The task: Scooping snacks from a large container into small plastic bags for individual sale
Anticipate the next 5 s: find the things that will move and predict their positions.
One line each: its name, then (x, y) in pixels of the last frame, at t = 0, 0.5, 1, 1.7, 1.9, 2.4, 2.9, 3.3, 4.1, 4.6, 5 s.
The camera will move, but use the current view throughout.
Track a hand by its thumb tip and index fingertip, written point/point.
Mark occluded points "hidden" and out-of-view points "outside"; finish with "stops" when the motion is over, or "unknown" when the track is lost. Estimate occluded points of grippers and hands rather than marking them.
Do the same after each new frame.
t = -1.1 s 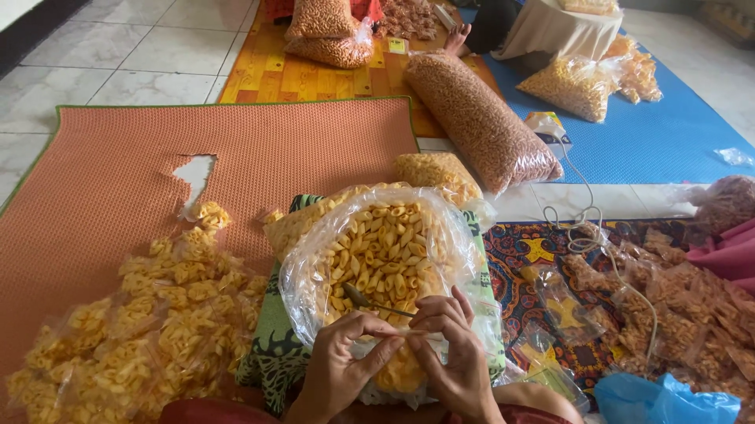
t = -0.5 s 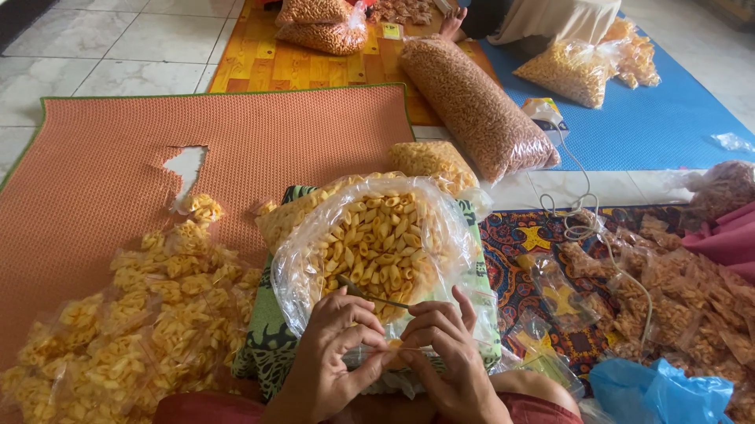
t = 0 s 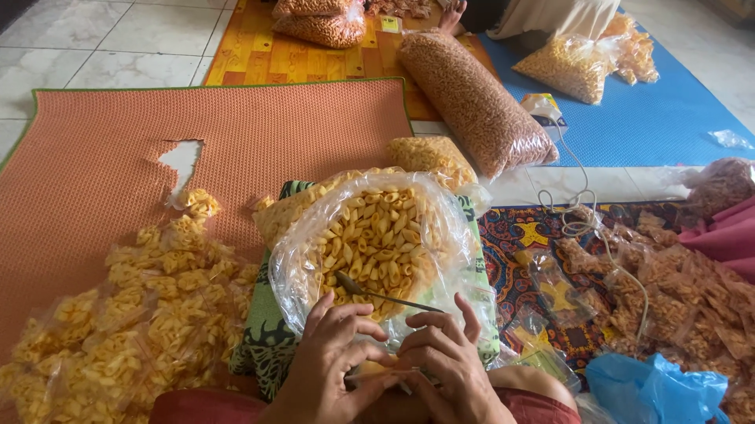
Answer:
small clear bag filled with yellow snacks: (376, 373) (385, 373) (223, 319) hidden hidden hidden hidden hidden hidden hidden hidden
small empty clear zip bag: hidden hidden hidden (459, 309) (462, 308) (426, 348) (391, 329) (387, 354) (379, 352) (390, 357) (388, 321)
left hand: (395, 378)/(384, 372) (372, 392)/(352, 386) (180, 343)/(163, 352) (180, 341)/(160, 326) (210, 329)/(197, 323) (407, 367)/(399, 329) (392, 369)/(374, 356) (391, 368)/(380, 360) (396, 360)/(380, 357) (396, 358)/(382, 336) (399, 375)/(382, 335)
right hand: (399, 374)/(399, 371) (404, 380)/(409, 379) (479, 321)/(487, 310) (456, 314)/(455, 312) (484, 307)/(484, 303) (440, 360)/(440, 353) (382, 391)/(399, 356) (387, 388)/(394, 354) (399, 357)/(390, 336) (406, 367)/(412, 351) (398, 378)/(407, 356)

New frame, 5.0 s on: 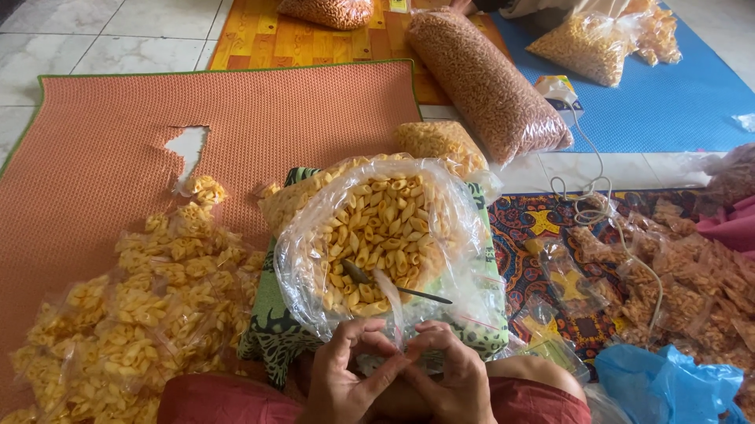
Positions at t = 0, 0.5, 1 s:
small empty clear zip bag: (393, 313) (403, 348) (390, 344)
left hand: (404, 367)/(386, 327) (387, 368)/(385, 338) (372, 355)/(383, 326)
right hand: (403, 370)/(411, 349) (413, 359)/(420, 362) (403, 365)/(400, 353)

